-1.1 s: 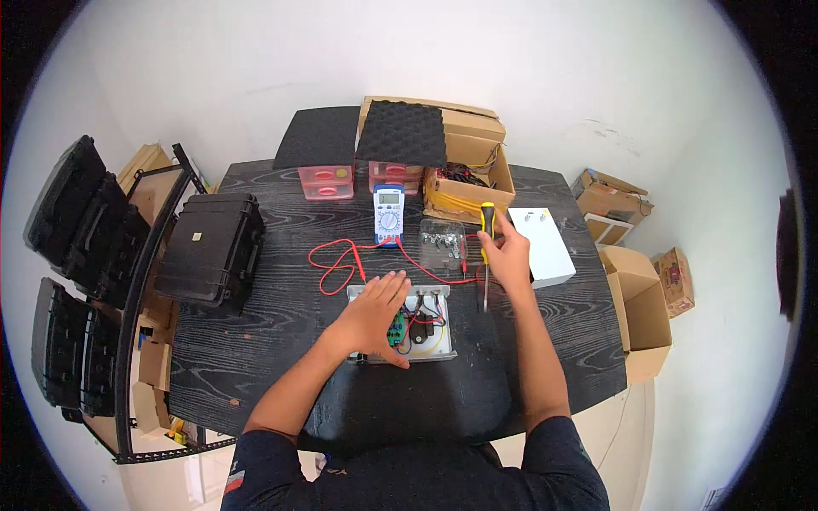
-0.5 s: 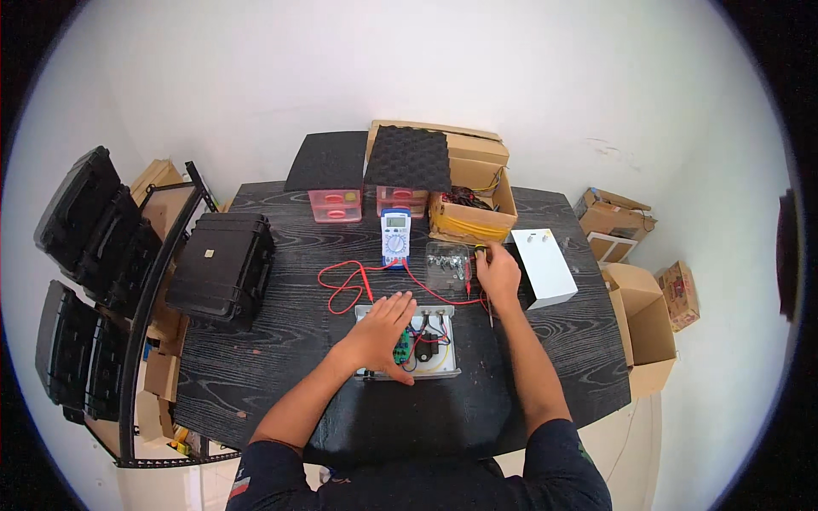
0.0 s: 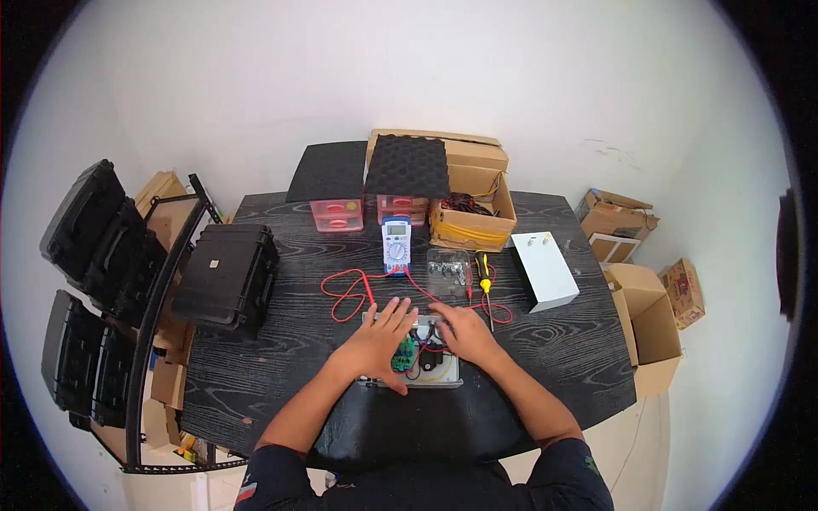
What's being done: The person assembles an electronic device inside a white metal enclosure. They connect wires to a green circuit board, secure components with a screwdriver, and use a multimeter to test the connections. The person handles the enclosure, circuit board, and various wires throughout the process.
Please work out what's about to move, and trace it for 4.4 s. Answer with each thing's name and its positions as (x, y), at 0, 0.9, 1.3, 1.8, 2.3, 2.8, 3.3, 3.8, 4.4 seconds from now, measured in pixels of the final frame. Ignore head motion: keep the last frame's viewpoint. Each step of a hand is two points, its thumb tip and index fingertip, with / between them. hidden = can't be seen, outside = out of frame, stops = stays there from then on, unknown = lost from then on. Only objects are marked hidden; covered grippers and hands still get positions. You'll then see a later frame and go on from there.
open metal enclosure with green circuit board: (410, 350) (399, 366) (413, 360) (421, 352) stops
red multimeter probe: (368, 290) (368, 290) (368, 290) (368, 290) (367, 287) (372, 286) (382, 291) (407, 314) (410, 321)
red multimeter probe: (469, 281) (469, 281) (469, 281) (471, 281) (493, 262) (472, 293) (472, 307) (474, 331) (472, 331)
left hand: (401, 392)/(413, 310) (366, 359)/(380, 328) (393, 338)/(411, 319) (406, 318)/(412, 305) (375, 290)/(358, 289) (377, 294)/(371, 289) (388, 295)/(383, 292) (417, 323)/(411, 318) (420, 334)/(415, 328)
right hand: (442, 327)/(434, 305) (425, 412)/(417, 377) (473, 328)/(473, 316) (471, 292)/(481, 289) (492, 267)/(490, 273) (457, 294)/(461, 290) (459, 308)/(462, 305) (458, 337)/(461, 332) (455, 338)/(459, 331)

